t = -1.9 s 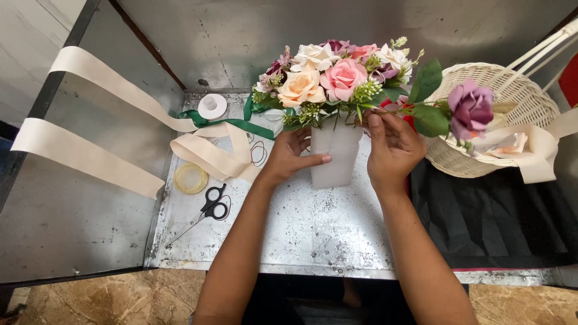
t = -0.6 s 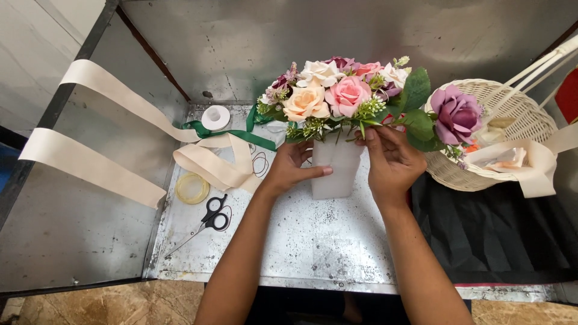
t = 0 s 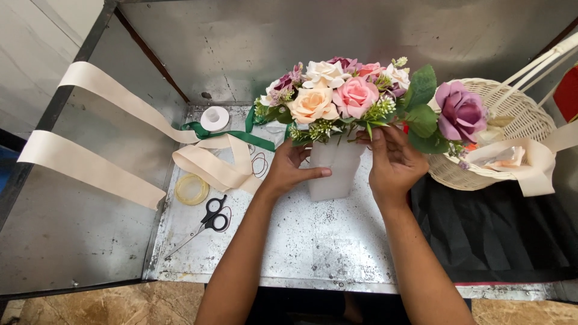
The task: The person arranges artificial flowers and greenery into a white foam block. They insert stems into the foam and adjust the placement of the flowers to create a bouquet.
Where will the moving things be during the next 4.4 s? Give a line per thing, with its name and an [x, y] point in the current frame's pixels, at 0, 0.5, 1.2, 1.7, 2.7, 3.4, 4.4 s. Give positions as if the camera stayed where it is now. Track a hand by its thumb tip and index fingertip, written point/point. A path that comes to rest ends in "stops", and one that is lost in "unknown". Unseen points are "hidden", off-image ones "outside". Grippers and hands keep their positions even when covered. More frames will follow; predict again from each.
purple rose with leafy stem: [457, 113] [458, 113] [457, 116] [456, 114] [442, 114] [440, 108] [437, 102]
right hand: [376, 132]/[385, 124] [379, 132]/[386, 127] [376, 135]/[382, 128] [376, 134]/[381, 128] [373, 133]/[379, 128] [375, 130]/[378, 126] [372, 130]/[374, 131]

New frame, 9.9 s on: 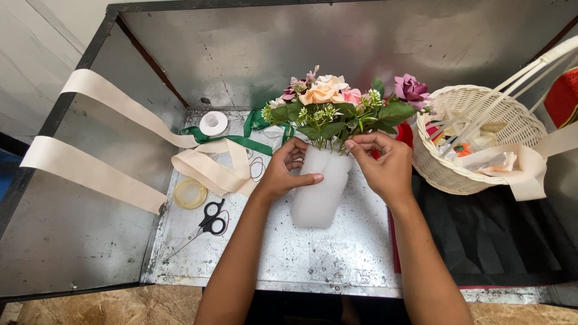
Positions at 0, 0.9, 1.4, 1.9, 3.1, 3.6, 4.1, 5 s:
purple rose with leafy stem: [409, 92] [404, 86] [412, 93] [411, 102] [402, 103] [398, 108] [392, 111] [387, 102]
left hand: [320, 179]/[309, 152] [320, 180]/[308, 151] [323, 183]/[309, 154] [324, 181]/[312, 153] [323, 181]/[310, 151] [323, 181]/[312, 151] [323, 178]/[311, 149] [322, 172]/[309, 137]
right hand: [348, 143]/[352, 137] [348, 139]/[352, 129] [357, 135]/[364, 130] [357, 135]/[363, 134] [358, 137]/[363, 132] [353, 142]/[356, 138] [350, 147]/[351, 141] [345, 139]/[351, 134]

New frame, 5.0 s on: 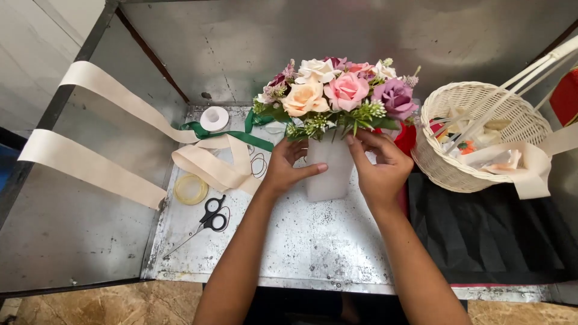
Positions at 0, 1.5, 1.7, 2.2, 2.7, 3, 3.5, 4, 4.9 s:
white foam block with flower arrangement: [330, 137] [326, 131] [323, 128] [322, 132] [325, 144] [323, 141] [325, 149] [328, 154] [336, 156]
purple rose with leafy stem: [394, 98] [369, 73] [365, 73] [370, 138] [347, 78] [361, 83] [365, 90] [370, 100] [369, 99]
left hand: [325, 170]/[312, 133] [319, 162]/[306, 132] [316, 161]/[304, 129] [318, 169]/[306, 135] [316, 163]/[312, 134] [312, 156]/[307, 136] [314, 157]/[310, 142] [316, 166]/[313, 149] [319, 168]/[316, 149]
right hand: [350, 135]/[356, 131] [344, 134]/[358, 126] [342, 134]/[351, 115] [340, 158]/[344, 140] [341, 146]/[341, 128] [339, 150]/[339, 131] [339, 145]/[338, 145] [344, 145]/[349, 142] [347, 145]/[346, 136]

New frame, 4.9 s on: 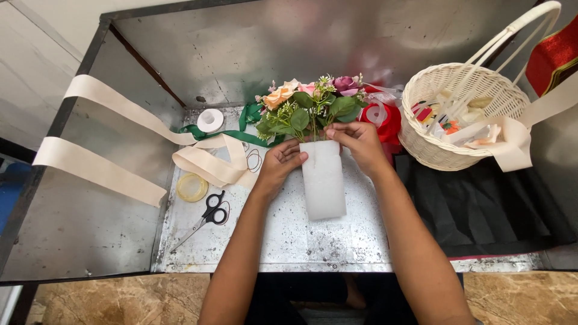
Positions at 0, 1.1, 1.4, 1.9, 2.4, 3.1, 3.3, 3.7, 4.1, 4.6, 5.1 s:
white foam block with flower arrangement: [320, 144] [315, 144] [313, 139] [313, 134] [313, 135] [314, 137] [313, 135] [297, 140] [307, 136] [340, 116] [301, 140]
purple rose with leafy stem: [345, 87] [345, 88] [350, 86] [353, 79] [356, 82] [360, 88] [357, 85] [331, 87] [338, 78] [399, 45] [308, 77]
left hand: [306, 156]/[303, 139] [309, 168]/[303, 138] [305, 159]/[301, 140] [310, 161]/[298, 135] [310, 164]/[298, 136] [309, 167]/[299, 140] [308, 163]/[299, 137] [290, 163]/[286, 141] [299, 161]/[291, 137] [241, 133]/[258, 125] [294, 156]/[293, 140]
right hand: [328, 132]/[328, 124] [318, 134]/[320, 128] [319, 131]/[326, 127] [326, 123]/[333, 114] [325, 125]/[332, 119] [320, 129]/[324, 122] [320, 129]/[325, 125] [355, 120]/[348, 122] [345, 125]/[325, 128] [360, 130]/[350, 116] [311, 152]/[309, 136]

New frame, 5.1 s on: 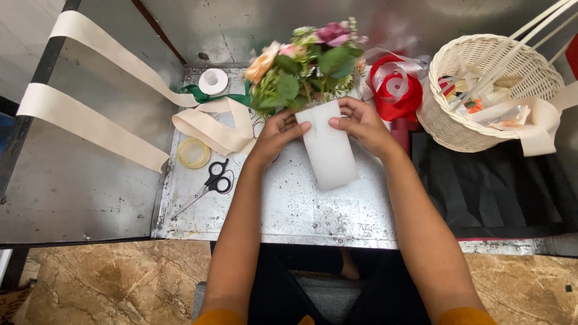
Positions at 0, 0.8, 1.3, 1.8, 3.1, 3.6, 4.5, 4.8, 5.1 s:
white foam block with flower arrangement: [319, 108] [315, 114] [307, 108] [321, 122] [326, 129] stops
purple rose with leafy stem: [333, 35] [338, 42] [317, 28] [356, 57] [363, 72] stops
green sprig with white buds: hidden hidden [372, 58] [423, 57] [303, 105] [316, 105] stops
small pale pink flower sprig: hidden hidden [362, 47] [435, 36] hidden hidden [356, 48] [394, 12] [386, 49]
sheer white ribbon: [394, 66] [394, 66] [402, 67] [396, 59] [400, 60] [382, 65] [384, 61] [384, 59] hidden
left hand: [311, 126]/[310, 108] [308, 130]/[308, 115] [300, 124]/[300, 111] [313, 135]/[312, 127] [323, 120]/[316, 108] [313, 120]/[311, 111] stops
right hand: [329, 122]/[327, 105] [336, 111]/[344, 100] [376, 80]/[381, 73] [412, 72]/[406, 65] [322, 113]/[327, 109] [393, 51]/[386, 46] [364, 51]/[362, 44] [407, 14]/[410, 5] [395, 52]/[393, 53]

